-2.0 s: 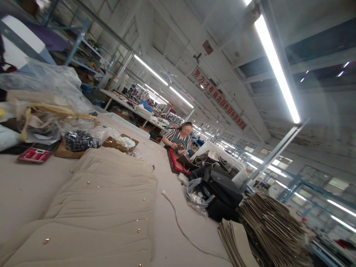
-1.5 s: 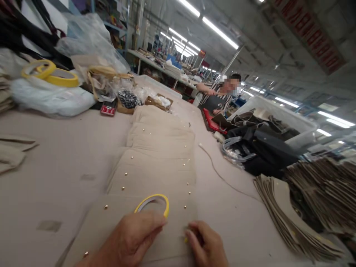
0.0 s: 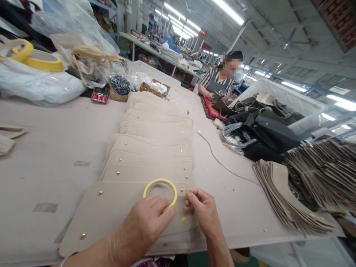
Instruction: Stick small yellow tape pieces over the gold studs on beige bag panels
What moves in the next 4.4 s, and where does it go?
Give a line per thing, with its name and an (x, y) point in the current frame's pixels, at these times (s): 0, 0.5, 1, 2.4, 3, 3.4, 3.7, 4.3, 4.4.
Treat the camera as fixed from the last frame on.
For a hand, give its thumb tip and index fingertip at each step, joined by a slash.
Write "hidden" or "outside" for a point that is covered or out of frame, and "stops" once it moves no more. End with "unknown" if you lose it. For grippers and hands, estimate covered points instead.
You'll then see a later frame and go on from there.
yellow tape roll: (160, 195) (157, 197) (156, 197) (158, 202) (167, 188) (161, 186) (162, 191) stops
beige bag panel with gold studs: (129, 214) (129, 214) (129, 214) (129, 214) (129, 214) (132, 227) (136, 237) (133, 234) (133, 234)
small yellow tape piece: (187, 194) (180, 189) (180, 189) (187, 232) stops
small yellow tape piece: hidden hidden hidden (171, 217) (198, 200) (197, 198) (190, 207) stops
left hand: (172, 216)/(175, 218) (166, 216)/(164, 221) (166, 215)/(163, 221) (165, 220)/(174, 210) (177, 204)/(179, 206) (167, 203)/(168, 207) (167, 209)/(167, 213) (167, 213)/(167, 216) (168, 217)/(167, 215)
right hand: (186, 191)/(185, 196) (182, 189)/(182, 195) (183, 192)/(181, 197) (177, 219)/(170, 225) (195, 196)/(193, 201) (196, 196)/(195, 200) (192, 206)/(192, 212) (191, 208)/(191, 203) (195, 209)/(194, 212)

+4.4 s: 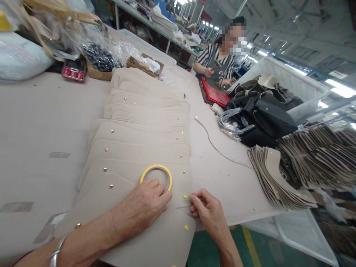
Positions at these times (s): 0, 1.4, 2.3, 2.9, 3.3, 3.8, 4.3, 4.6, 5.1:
yellow tape roll: (156, 181) (151, 176) (159, 176) (154, 180) (153, 180) (162, 159) (158, 155) (157, 164) (155, 167)
beige bag panel with gold studs: (128, 231) (128, 231) (115, 224) (112, 220) (112, 220) (123, 204) (124, 207) (127, 210) (127, 210)
beige bag panel with gold studs: (132, 178) (132, 178) (131, 177) (124, 174) (124, 174) (133, 170) (129, 168) stops
small yellow tape piece: hidden hidden (195, 178) (180, 166) (184, 166) (186, 195) stops
left hand: (164, 204)/(162, 203) (161, 194)/(173, 178) (170, 190)/(169, 194) (163, 191)/(164, 197) (158, 192)/(164, 196) (171, 169)/(173, 169) (167, 166)/(172, 165) (166, 175)/(178, 161) (164, 184)/(171, 180)
right hand: (190, 196)/(189, 198) (174, 191)/(164, 189) (187, 173)/(186, 177) (183, 171)/(183, 173) (184, 172)/(182, 179) (192, 167)/(189, 172) (188, 195)/(187, 184) (188, 181)/(183, 179) (176, 185)/(170, 189)

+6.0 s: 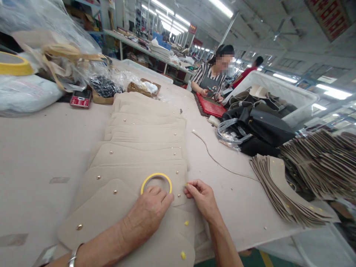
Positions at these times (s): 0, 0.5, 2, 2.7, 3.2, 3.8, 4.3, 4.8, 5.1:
yellow tape roll: (156, 189) (156, 189) (140, 179) (144, 183) (147, 182) (149, 182) (150, 184) (149, 185) (150, 191)
beige bag panel with gold studs: (125, 238) (125, 238) (103, 242) (103, 238) stops
beige bag panel with gold studs: (132, 178) (132, 178) (116, 185) stops
small yellow tape piece: (186, 185) (179, 196) (177, 193) hidden hidden hidden hidden hidden hidden
small yellow tape piece: hidden hidden hidden hidden hidden (188, 186) (174, 192) stops
left hand: (165, 202)/(167, 205) (164, 204)/(167, 207) (156, 190)/(156, 192) (154, 198)/(165, 180) unknown
right hand: (187, 185)/(186, 189) (181, 196)/(179, 201) (184, 188)/(182, 184) (167, 198)/(160, 194) unknown

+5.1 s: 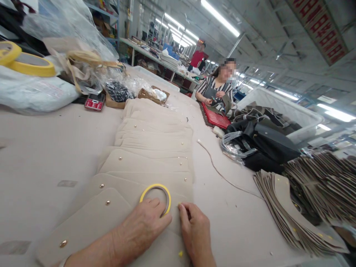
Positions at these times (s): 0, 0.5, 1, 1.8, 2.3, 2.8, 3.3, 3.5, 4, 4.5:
yellow tape roll: (155, 202) (154, 198) (159, 202) (167, 199) (162, 198) (162, 199) (164, 195) stops
small yellow tape piece: (180, 205) hidden hidden (178, 232) (178, 232) (178, 232) hidden hidden hidden hidden
small yellow tape piece: hidden hidden hidden (194, 211) (187, 217) (186, 220) hidden hidden hidden hidden
left hand: (160, 219)/(162, 224) (167, 216)/(164, 222) (173, 221)/(182, 203) (176, 216)/(174, 224) (169, 216)/(169, 222) (169, 215)/(169, 221) (171, 212)/(172, 219) (173, 210)/(181, 209) (175, 214)/(185, 203) (174, 212)/(174, 223)
right hand: (183, 207)/(179, 211) (180, 219)/(178, 228) (180, 219)/(174, 217) (193, 209)/(192, 215) (189, 217)/(187, 224) (190, 219)/(189, 215) (188, 218)/(185, 223) (187, 222)/(184, 233) (185, 216)/(177, 217) (184, 208)/(183, 214)

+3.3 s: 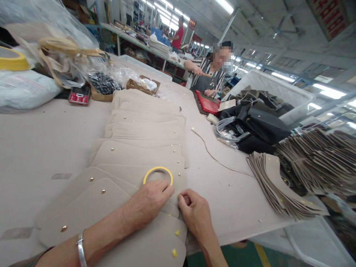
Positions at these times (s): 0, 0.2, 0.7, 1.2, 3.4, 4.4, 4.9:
yellow tape roll: (158, 179) (160, 179) (158, 181) (158, 179) (156, 169) (150, 178) (157, 173)
left hand: (166, 194)/(166, 200) (166, 191)/(174, 190) (167, 194)/(177, 184) (166, 193)/(167, 202) (162, 182)/(171, 177) (162, 187)/(164, 191) (166, 181)/(165, 189)
right hand: (182, 198)/(179, 203) (181, 201)/(179, 211) (176, 195)/(169, 196) (177, 189)/(176, 194) (176, 187)/(175, 185) (173, 189)/(166, 194) (178, 172)/(176, 176)

